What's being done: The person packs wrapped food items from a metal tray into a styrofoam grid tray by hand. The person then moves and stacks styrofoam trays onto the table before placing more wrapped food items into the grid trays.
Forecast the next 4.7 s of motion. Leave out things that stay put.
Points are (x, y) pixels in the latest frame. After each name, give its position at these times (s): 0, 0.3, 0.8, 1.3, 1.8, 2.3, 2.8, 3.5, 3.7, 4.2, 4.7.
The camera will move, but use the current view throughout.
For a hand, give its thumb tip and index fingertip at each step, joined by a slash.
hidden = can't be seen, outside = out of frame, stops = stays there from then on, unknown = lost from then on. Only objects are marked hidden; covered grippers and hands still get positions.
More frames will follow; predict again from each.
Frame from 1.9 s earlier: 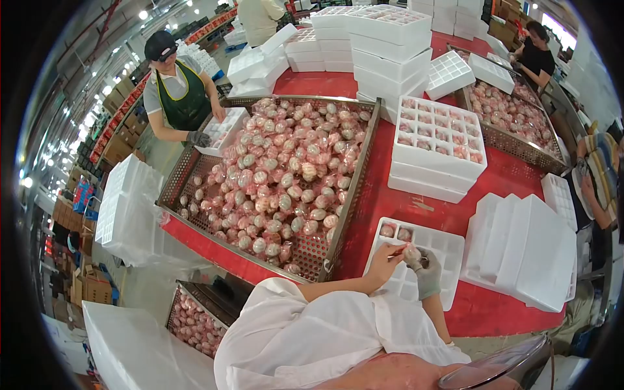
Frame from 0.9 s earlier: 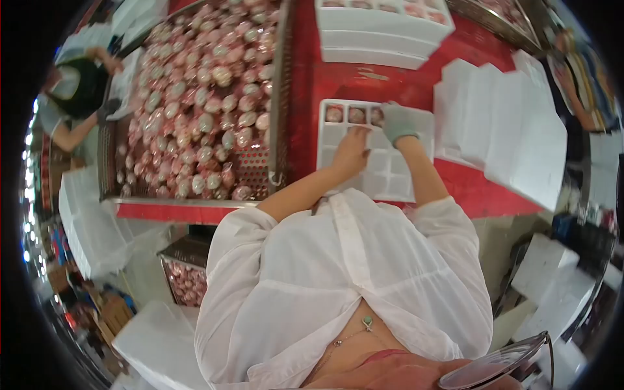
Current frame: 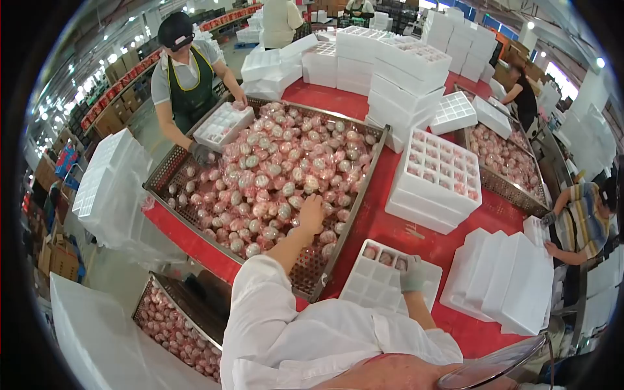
plastic-wrapped egg: hidden (369, 252) (395, 266) (400, 276) (393, 272) (395, 280) (421, 279) (414, 269) stops
left hand: (322, 207)/(322, 205) (364, 228)/(362, 225) (395, 282)/(401, 263) (394, 266)/(395, 264) (390, 257)/(392, 263) (398, 264)/(398, 269) (411, 283)/(413, 279) (410, 285)/(409, 279) (405, 281)/(407, 277) (308, 242)/(313, 232) (313, 217)/(312, 217)
right hand: (399, 263)/(404, 258) (373, 256)/(373, 245) (392, 274)/(395, 268) (387, 288)/(397, 269) (389, 287)/(398, 269) (394, 288)/(405, 268) (417, 280)/(428, 275) (415, 269)/(417, 266) (415, 267)/(417, 266) (415, 268)/(415, 266) (399, 273)/(401, 265)

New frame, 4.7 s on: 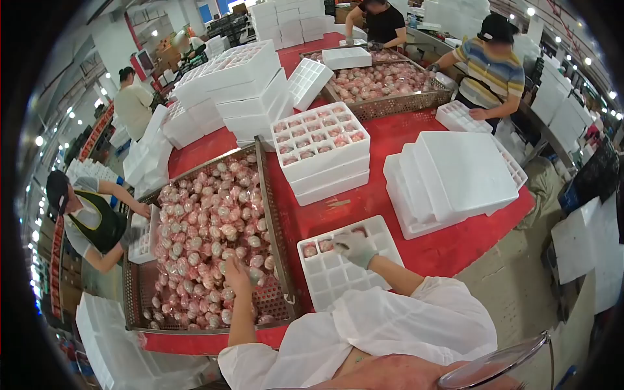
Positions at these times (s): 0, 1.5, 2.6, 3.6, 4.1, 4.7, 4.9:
plastic-wrapped egg: (227, 266) (322, 250) (372, 228) (367, 229) (359, 231) (347, 233) (347, 233)
plastic-wrapped egg: hidden (259, 276) (259, 276) (259, 276) (248, 268) (302, 261) (312, 263)
left hand: (239, 260)/(239, 260) (316, 243)/(318, 243) (370, 240)/(369, 233) (286, 247)/(282, 244) (250, 269)/(246, 266) (300, 265)/(292, 254) (304, 261)/(300, 255)
right hand: (336, 250)/(333, 242) (332, 262)/(328, 245) (373, 231)/(379, 222) (373, 229)/(372, 226) (353, 236)/(352, 232) (309, 268)/(307, 253) (317, 268)/(314, 255)

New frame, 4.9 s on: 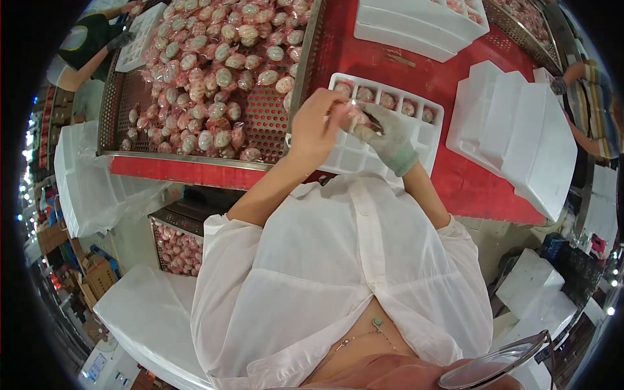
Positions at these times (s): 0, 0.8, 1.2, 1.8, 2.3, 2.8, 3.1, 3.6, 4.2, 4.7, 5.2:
plastic-wrapped egg: (355, 119) (354, 125) (350, 132) (356, 125) (335, 110) (337, 105) stops
plastic-wrapped egg: hidden hidden hidden hidden hidden hidden hidden (291, 75) (291, 75) (291, 75) (277, 100)
plastic-wrapped egg: (289, 100) (289, 100) (289, 100) (289, 100) (289, 100) (289, 100) (289, 100) (283, 103) (275, 106) (283, 115) (283, 115)
left hand: (347, 112)/(345, 101) (343, 105)/(340, 102) (340, 101)/(341, 114) (343, 132)/(345, 130) (341, 140)/(341, 130) (347, 154)/(347, 128) (353, 145)/(352, 122) (294, 97)/(292, 88) (266, 103)/(266, 97) (263, 103)/(259, 100) (265, 101)/(266, 98)
right hand: (356, 128)/(359, 107) (357, 131)/(357, 116) (353, 155)/(355, 122) (352, 134)/(359, 115) (339, 110)/(340, 105) (352, 109)/(353, 98) (423, 120)/(441, 105) (426, 123)/(441, 108) (401, 116)/(403, 96) (352, 130)/(348, 115) (355, 135)/(350, 115)

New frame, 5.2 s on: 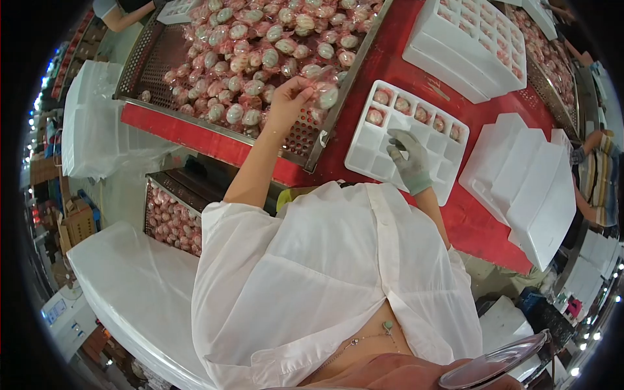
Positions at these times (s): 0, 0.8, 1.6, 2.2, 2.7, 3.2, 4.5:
plastic-wrapped egg: (327, 96) (392, 138) (405, 137) (406, 149) (402, 127) (392, 124) hidden
plastic-wrapped egg: (319, 115) (319, 115) (319, 115) (319, 115) (319, 115) hidden (385, 136)
left hand: (314, 93)/(315, 90) (386, 104)/(383, 113) (406, 144)/(406, 126) (394, 152)/(399, 136) (393, 150)/(392, 124) (356, 99)/(358, 96) (372, 114)/(375, 117)
right hand: (390, 150)/(391, 130) (389, 156)/(395, 125) (400, 154)/(416, 134) (402, 155)/(409, 145) (401, 126)/(410, 121) (397, 125)/(399, 125) (384, 148)/(385, 119)

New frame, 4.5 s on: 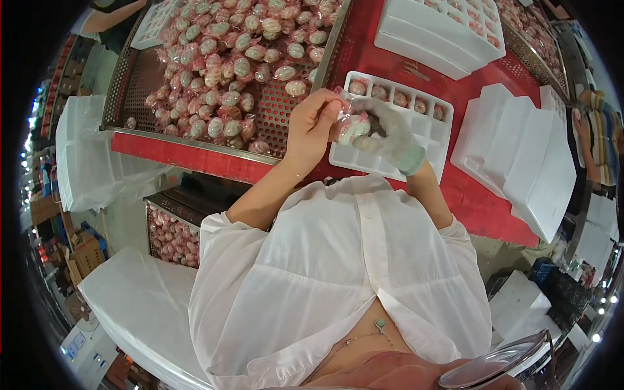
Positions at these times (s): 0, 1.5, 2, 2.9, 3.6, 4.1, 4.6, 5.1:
plastic-wrapped egg: (352, 127) (370, 138) (401, 137) (394, 119) hidden hidden hidden (397, 120)
plastic-wrapped egg: (295, 88) (295, 88) (295, 88) hidden (299, 84) (368, 112) (366, 131) (391, 131)
left hand: (339, 107)/(342, 109) (372, 111)/(375, 116) (385, 138)/(389, 135) (312, 74)/(311, 70) (289, 91)/(296, 68) (354, 102)/(357, 97) (367, 102)/(371, 108) (379, 126)/(385, 125)
right hand: (356, 139)/(354, 110) (374, 145)/(378, 114) (399, 142)/(411, 132) (397, 119)/(397, 117) (365, 120)/(364, 96) (365, 124)/(375, 102) (369, 149)/(373, 110) (390, 142)/(403, 124)

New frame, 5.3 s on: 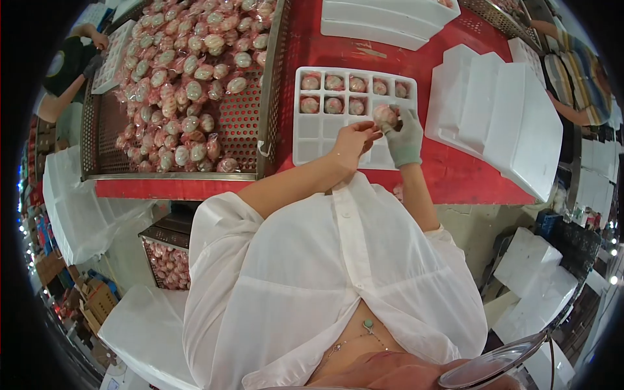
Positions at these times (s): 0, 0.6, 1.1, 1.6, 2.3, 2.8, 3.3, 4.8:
plastic-wrapped egg: (236, 86) (236, 86) (249, 99) (271, 122) (314, 117) (314, 116) (310, 100) (360, 124)
left hand: (372, 129)/(375, 124) (334, 114)/(339, 111) (234, 89)/(231, 85) (269, 128)/(251, 110) (289, 105)/(296, 112) (283, 108)/(282, 104) (274, 92)/(276, 85) (354, 130)/(352, 109)
right hand: (382, 121)/(392, 109) (378, 105)/(380, 94) (377, 109)/(373, 92) (285, 146)/(264, 101) (321, 125)/(324, 97) (324, 119)/(328, 94) (313, 110)/(323, 84) (357, 139)/(365, 112)

